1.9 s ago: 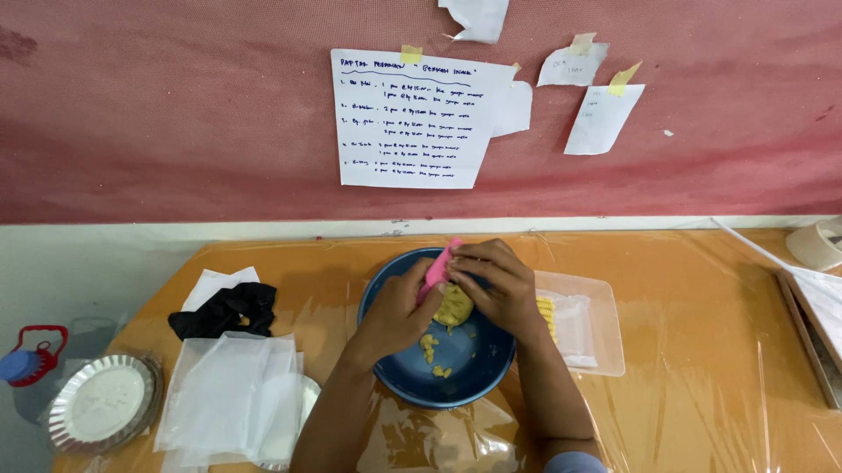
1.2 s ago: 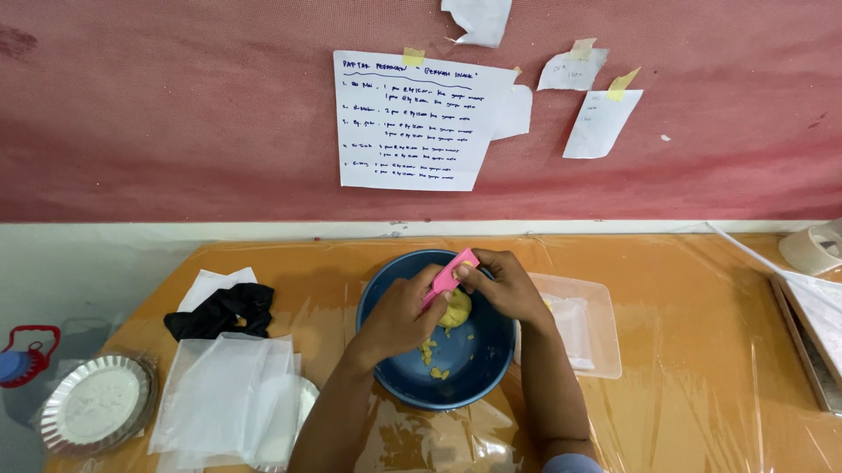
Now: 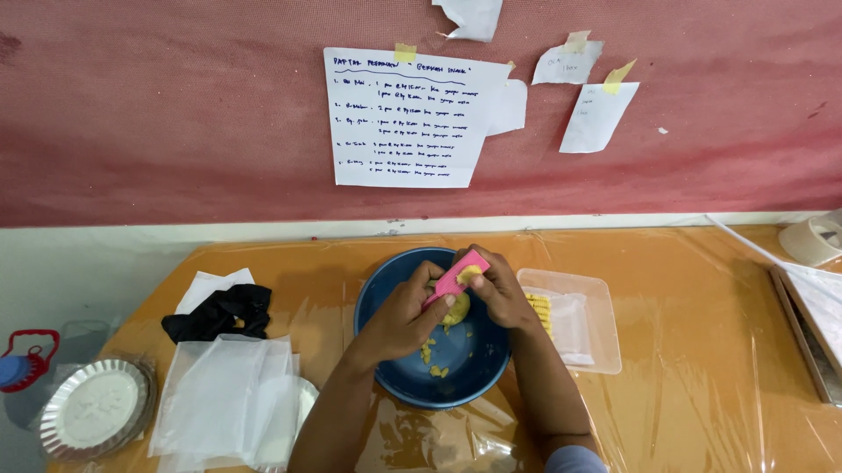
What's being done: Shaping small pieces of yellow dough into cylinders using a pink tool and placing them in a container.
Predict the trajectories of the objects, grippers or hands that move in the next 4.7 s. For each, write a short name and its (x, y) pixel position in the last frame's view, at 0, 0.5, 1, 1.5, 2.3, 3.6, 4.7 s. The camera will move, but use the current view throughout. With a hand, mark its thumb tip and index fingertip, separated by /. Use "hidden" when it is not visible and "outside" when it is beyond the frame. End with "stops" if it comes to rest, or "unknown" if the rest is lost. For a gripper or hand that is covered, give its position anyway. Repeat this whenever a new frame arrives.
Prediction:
left hand: (450, 298)/(451, 290) (450, 299)/(456, 299) stops
right hand: (470, 272)/(462, 282) (468, 265)/(463, 289) (468, 261)/(465, 292) (471, 264)/(479, 285) (492, 256)/(479, 291) (474, 258)/(476, 292) (464, 262)/(477, 293)

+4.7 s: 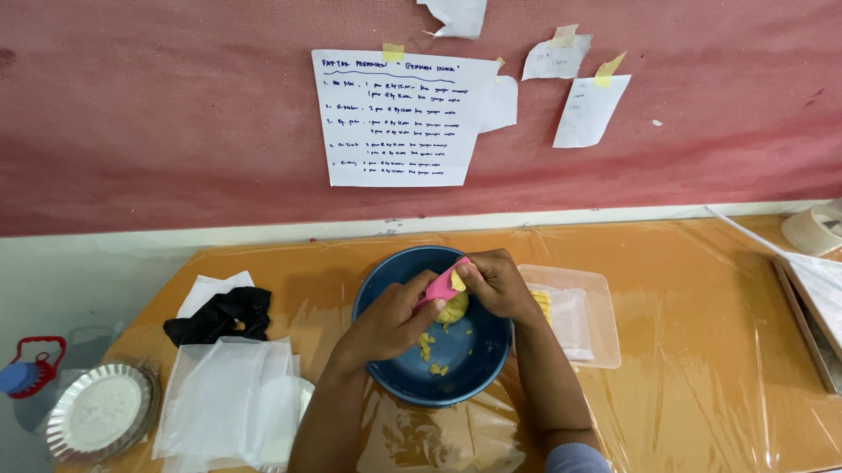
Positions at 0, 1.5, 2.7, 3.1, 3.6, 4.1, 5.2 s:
pink ridged plastic tool: (445, 284) (446, 285) (448, 281) (450, 279) (449, 280) (449, 277) (415, 260)
small piece of yellow dough: (458, 280) (458, 284) (456, 280) (454, 279) (458, 279) (454, 274) (403, 258)
left hand: (443, 298)/(450, 302) (441, 301)/(449, 302) (445, 299)/(453, 302) (446, 297)/(452, 303) (444, 300)/(451, 306) (444, 297)/(451, 302) (439, 273)/(436, 267)
right hand: (457, 260)/(471, 290) (448, 266)/(466, 295) (450, 262)/(470, 297) (451, 262)/(467, 293) (462, 264)/(467, 295) (450, 262)/(468, 289) (446, 276)/(441, 282)

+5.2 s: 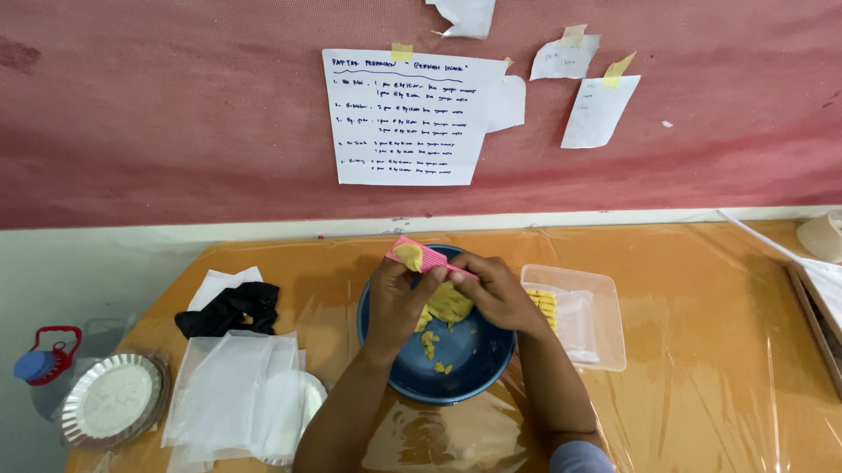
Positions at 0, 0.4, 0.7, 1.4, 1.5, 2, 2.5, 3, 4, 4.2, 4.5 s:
pink ridged plastic tool: (421, 258) (430, 264) (426, 266) (424, 270) (423, 268) (428, 262) (431, 261) (443, 263) stops
small piece of yellow dough: (409, 255) (414, 264) (415, 270) (414, 272) (415, 272) (422, 266) (421, 263) (436, 269) stops
left hand: (445, 271)/(442, 265) (403, 257)/(412, 239) (415, 255)/(420, 272) (417, 250)/(410, 286) (417, 252)/(411, 284) (415, 254)/(426, 261) (400, 253)/(422, 250) (428, 262)/(435, 261) (424, 256)/(435, 279) (429, 256)/(439, 279) (428, 258)/(434, 285)
right hand: (452, 274)/(447, 280) (459, 266)/(451, 277) (455, 268)/(443, 276) (455, 268)/(440, 276) (454, 267)/(439, 275) (454, 257)/(446, 255) (460, 254)/(450, 255) (458, 270)/(450, 248) (442, 273)/(444, 263) (434, 279)/(446, 265) (437, 279)/(447, 271)

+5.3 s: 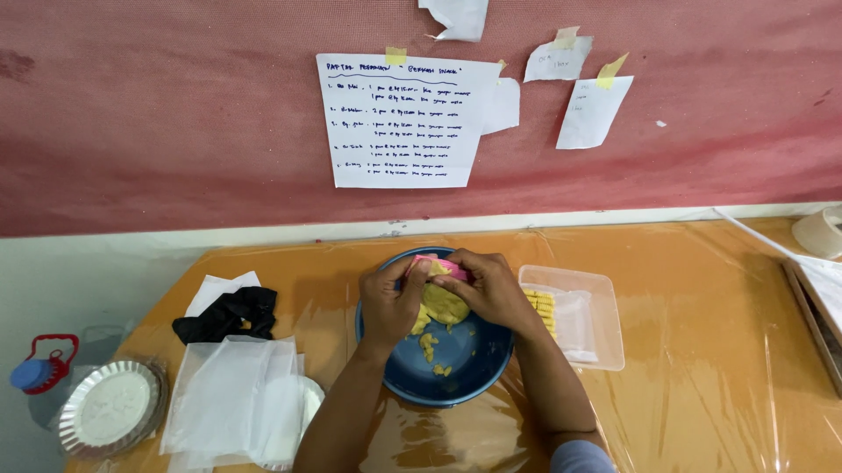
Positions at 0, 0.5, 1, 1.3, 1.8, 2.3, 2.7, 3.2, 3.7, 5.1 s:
left hand: (422, 259)/(431, 279) (412, 253)/(424, 267) (416, 255)/(427, 255) (419, 255)/(428, 260) (421, 257)/(432, 266) (419, 256)/(432, 262) (423, 257)/(435, 273) (424, 257)/(427, 289) (425, 255)/(431, 284) (414, 257)/(425, 248)
right hand: (437, 278)/(441, 270) (426, 281)/(435, 248) (437, 280)/(437, 254) (434, 288)/(438, 251) (440, 282)/(442, 257) (438, 272)/(439, 261) (436, 266)/(438, 264) (440, 263)/(437, 267) (444, 260)/(440, 266) (450, 265)/(440, 283)

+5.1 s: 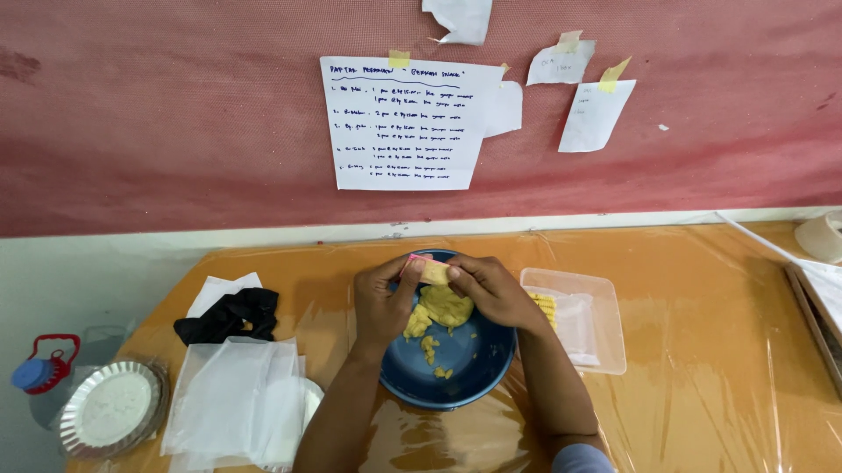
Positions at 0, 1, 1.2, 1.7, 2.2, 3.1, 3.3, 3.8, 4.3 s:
small piece of yellow dough: (434, 272) (433, 272) (433, 270) (426, 266) stops
left hand: (417, 258)/(428, 249) (414, 257)/(429, 254) (414, 257)/(429, 254) (405, 252)/(419, 253) (428, 266)/(421, 255) (423, 260)/(421, 243) (416, 256)/(420, 243) (412, 257)/(417, 239) (406, 257)/(409, 236)
right hand: (452, 267)/(442, 285) (442, 278)/(441, 285) (437, 282)/(438, 282) (454, 276)/(447, 285) (453, 267)/(449, 282) stops

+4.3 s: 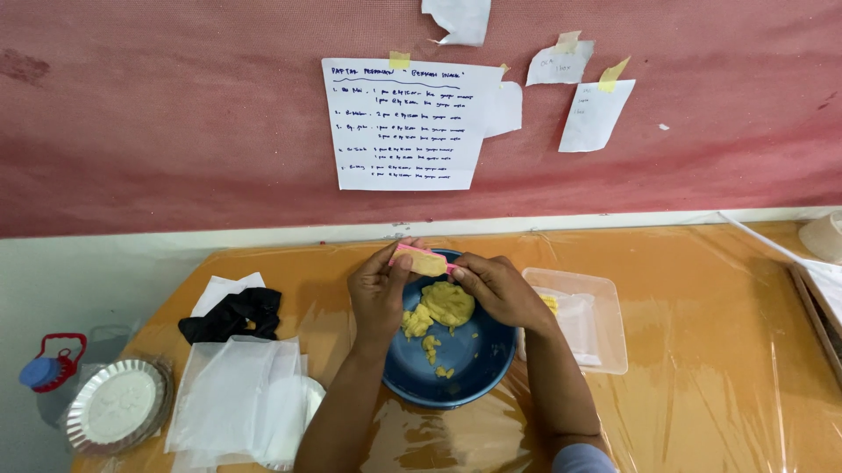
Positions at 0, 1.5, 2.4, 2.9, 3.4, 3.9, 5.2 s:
small piece of yellow dough: (424, 263) (415, 251) (408, 257) stops
left hand: (406, 257)/(409, 236) (446, 280)/(363, 215) (435, 261)/(428, 279) (429, 261)/(421, 285) (422, 264)/(416, 291) (417, 256)/(402, 299) (428, 261)/(430, 275)
right hand: (456, 266)/(448, 280) (452, 277)/(438, 286) (450, 278)/(438, 294) stops

